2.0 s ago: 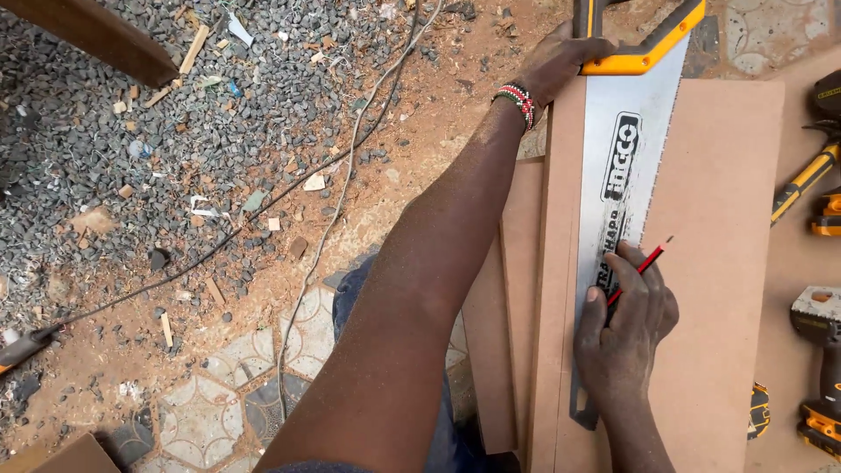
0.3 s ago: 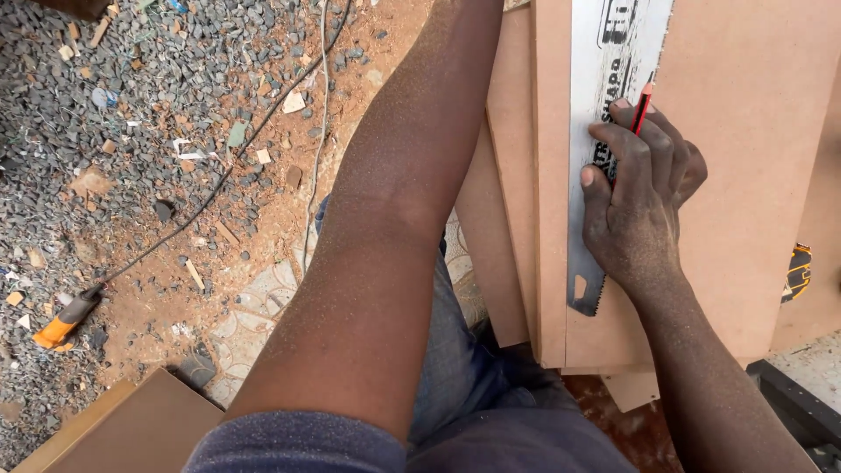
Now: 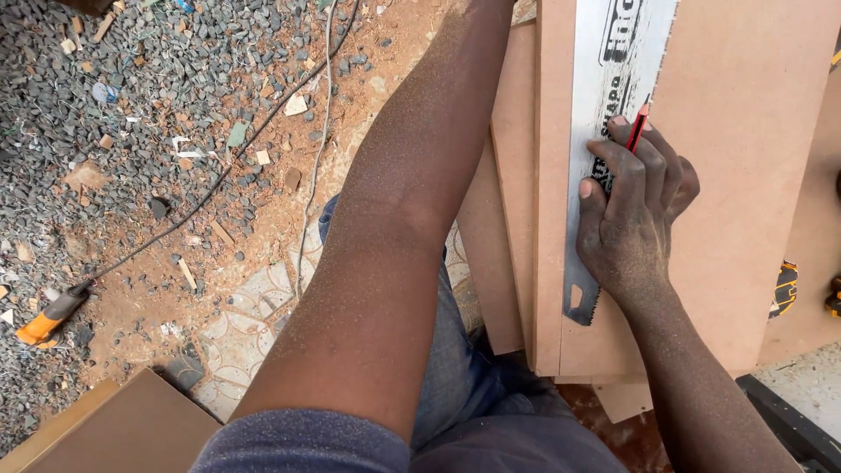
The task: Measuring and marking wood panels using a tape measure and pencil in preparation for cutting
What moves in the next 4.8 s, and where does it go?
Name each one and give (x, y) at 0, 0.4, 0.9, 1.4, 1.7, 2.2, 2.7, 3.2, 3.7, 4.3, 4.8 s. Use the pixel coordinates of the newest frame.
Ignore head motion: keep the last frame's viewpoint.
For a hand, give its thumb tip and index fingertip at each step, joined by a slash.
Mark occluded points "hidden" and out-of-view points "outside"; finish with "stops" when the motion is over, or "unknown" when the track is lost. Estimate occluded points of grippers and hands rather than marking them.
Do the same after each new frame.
handsaw with yellow and black handle: (618, 53) (617, 51) (615, 40) (616, 33) (614, 33) (616, 37) (615, 38) (620, 28) (603, 27) (593, 24) (572, 24)
red pencil: (637, 130) (637, 115) (629, 123) (623, 114) (625, 109) (623, 119) (624, 121) (624, 116) (655, 124) (614, 58) (594, 26)
right hand: (581, 177)/(595, 143) (589, 167)/(598, 138) (584, 172)/(589, 142) (593, 168)/(589, 139) (594, 166)/(591, 136) (580, 168)/(590, 137) (582, 166)/(587, 135) (582, 163)/(589, 136) (591, 181)/(620, 115) (589, 68)/(582, 87) (568, 48)/outside

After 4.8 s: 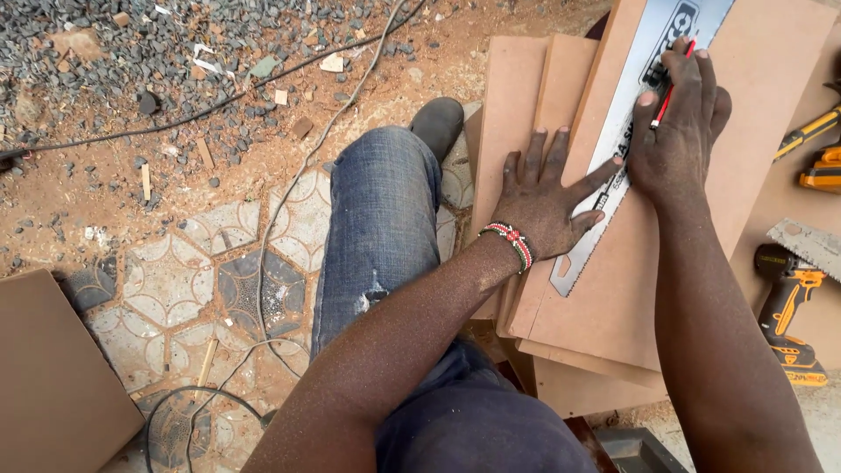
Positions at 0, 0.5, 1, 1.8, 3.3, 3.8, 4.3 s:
handsaw with yellow and black handle: (649, 79) (639, 83) (640, 84) (657, 78) (655, 68) (640, 98) (638, 72)
red pencil: (673, 84) (668, 88) (668, 91) (663, 105) (665, 86) (581, 185) (679, 240)
left hand: (600, 213)/(612, 162) (599, 213)/(612, 164) (598, 215)/(612, 164) (602, 223)/(613, 166) (605, 217)/(613, 165) (580, 211)/(548, 144) (581, 203)/(555, 126)
right hand: (649, 93)/(664, 58) (647, 94)/(661, 61) (645, 97)/(656, 68) (653, 92)/(636, 101) (648, 89)/(636, 106) (574, 191)/(575, 217) (662, 226)/(655, 209)

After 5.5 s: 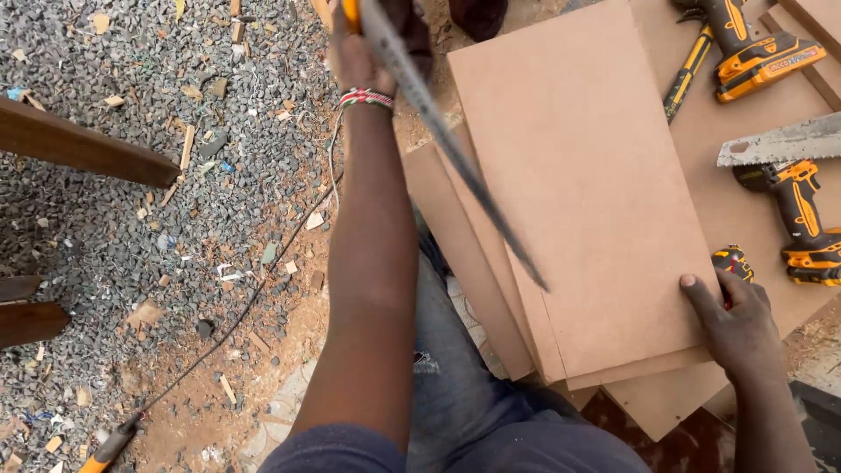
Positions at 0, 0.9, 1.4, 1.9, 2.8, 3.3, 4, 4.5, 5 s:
handsaw with yellow and black handle: (407, 79) (413, 231) (392, 212) (424, 212) (439, 215) (443, 217) (439, 203) (451, 187) (480, 187)
red pencil: hidden (701, 227) hidden hidden hidden (703, 274) (724, 282) hidden hidden
plain MDF panel: (585, 191) (578, 206) (590, 240) (835, 185) (775, 281) stops
MDF panel with a dark smudge: (489, 236) (489, 236) (489, 236) (489, 236) (635, 257) (623, 253) (668, 226) outside (812, 334)
plain MDF panel: (463, 256) (463, 256) (463, 256) (463, 256) (463, 256) (463, 256) (463, 256) (463, 256) (600, 246)
left hand: (337, 3)/(365, 7) (345, 166)/(397, 179) (334, 139)/(373, 159) (402, 148)/(414, 143) (407, 140)/(416, 138) (411, 140)/(422, 145) (411, 125)/(407, 132) (415, 126)/(420, 136) (431, 141)/(423, 135)
right hand: (688, 280)/(709, 276) (649, 240)/(680, 244) (662, 268)/(660, 279) (818, 296)/(832, 292) (705, 303)/(698, 295) (675, 285)/(677, 292) (715, 290)/(699, 299) outside/(837, 295) unknown

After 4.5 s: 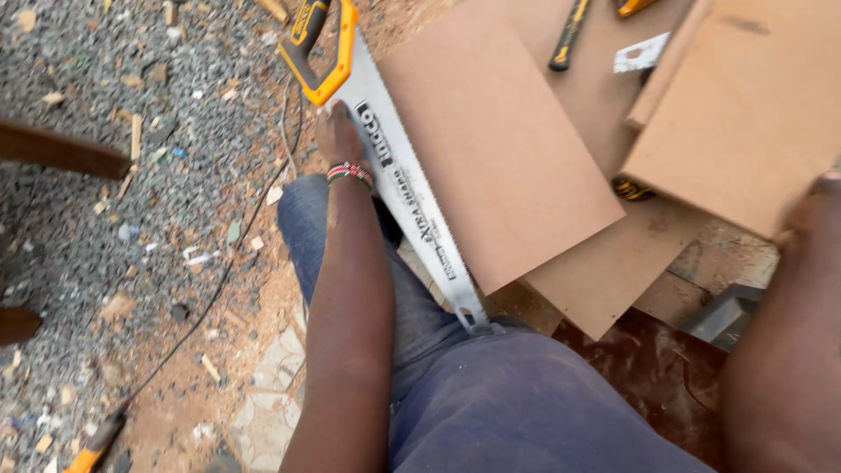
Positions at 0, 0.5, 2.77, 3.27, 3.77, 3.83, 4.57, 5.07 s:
handsaw with yellow and black handle: (385, 158) (417, 153) (435, 146) (497, 126) (595, 95) (533, 83) (467, 203) (459, 201)
red pencil: hidden hidden (491, 261) (541, 230) (639, 134) (653, 120) (569, 260) (568, 266)
MDF panel with a dark smudge: (749, 92) (622, 218) (622, 218) (622, 218) (622, 218) (622, 218) (622, 218) hidden
plain MDF panel: (499, 147) (510, 170) (494, 183) stops
left hand: (333, 104)/(345, 113) (357, 116)/(352, 113) unknown

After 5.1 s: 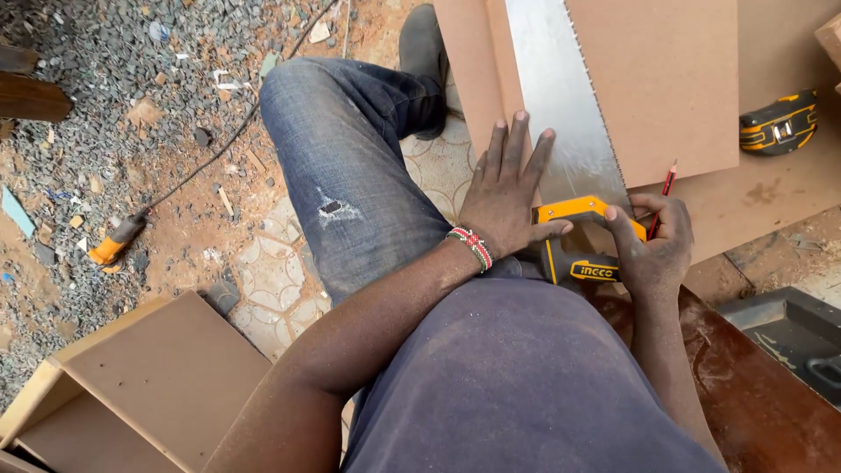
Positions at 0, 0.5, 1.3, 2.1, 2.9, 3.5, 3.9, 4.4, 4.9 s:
red pencil: (664, 197) (661, 199) (659, 201) (649, 134) (636, 158) (568, 179) (571, 175) (565, 176) (563, 173)
right hand: (612, 213)/(634, 205) (610, 213)/(633, 206) (611, 213)/(633, 205) (634, 130)/(611, 142) (630, 151)/(603, 154) (556, 184)/(551, 182) (555, 184)/(550, 183) (554, 186)/(547, 180) (553, 176)/(543, 169)

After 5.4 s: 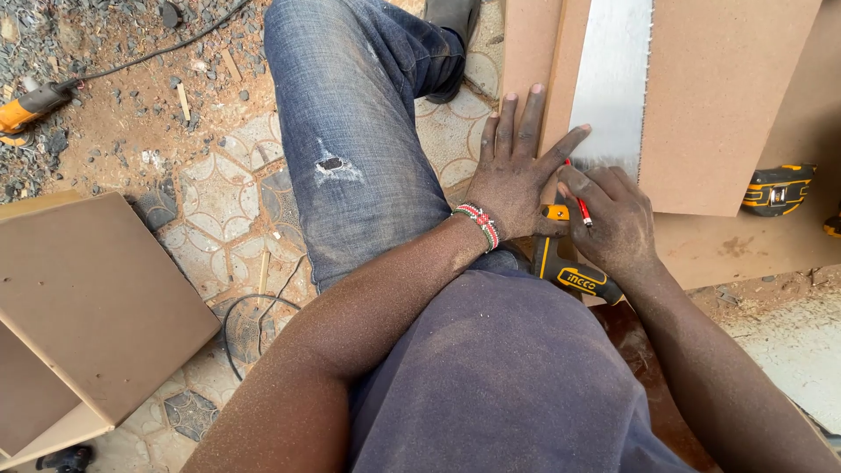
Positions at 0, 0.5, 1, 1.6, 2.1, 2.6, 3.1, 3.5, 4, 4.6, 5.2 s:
handsaw with yellow and black handle: (611, 85) (612, 88) (612, 74) (616, 62) (615, 54) (610, 52) (609, 32) (595, 40) (593, 49) (583, 79) outside
red pencil: (578, 194) (581, 189) (638, 93) (586, 98) (585, 90) outside outside outside outside (626, 251) hidden
plain MDF panel: (683, 79) (683, 79) (683, 79) (683, 79) (683, 79) (683, 79) (683, 79) (683, 79) (683, 79) (688, 10) (743, 40)
left hand: (573, 221)/(583, 125) (574, 228)/(582, 128) (584, 226)/(588, 130) (582, 223)/(581, 129) (582, 222)/(582, 126) (581, 224)/(579, 123) (580, 217)/(578, 117) (576, 210)/(573, 109) (568, 213)/(567, 115) (572, 9)/(541, 55) outside/(574, 48)
right hand: (569, 191)/(557, 173) (577, 185)/(573, 179) (621, 82)/(606, 112) (569, 102)/(584, 119) (565, 100)/(579, 114) outside outside outside outside (625, 223)/(620, 236) (712, 341)/(684, 325)

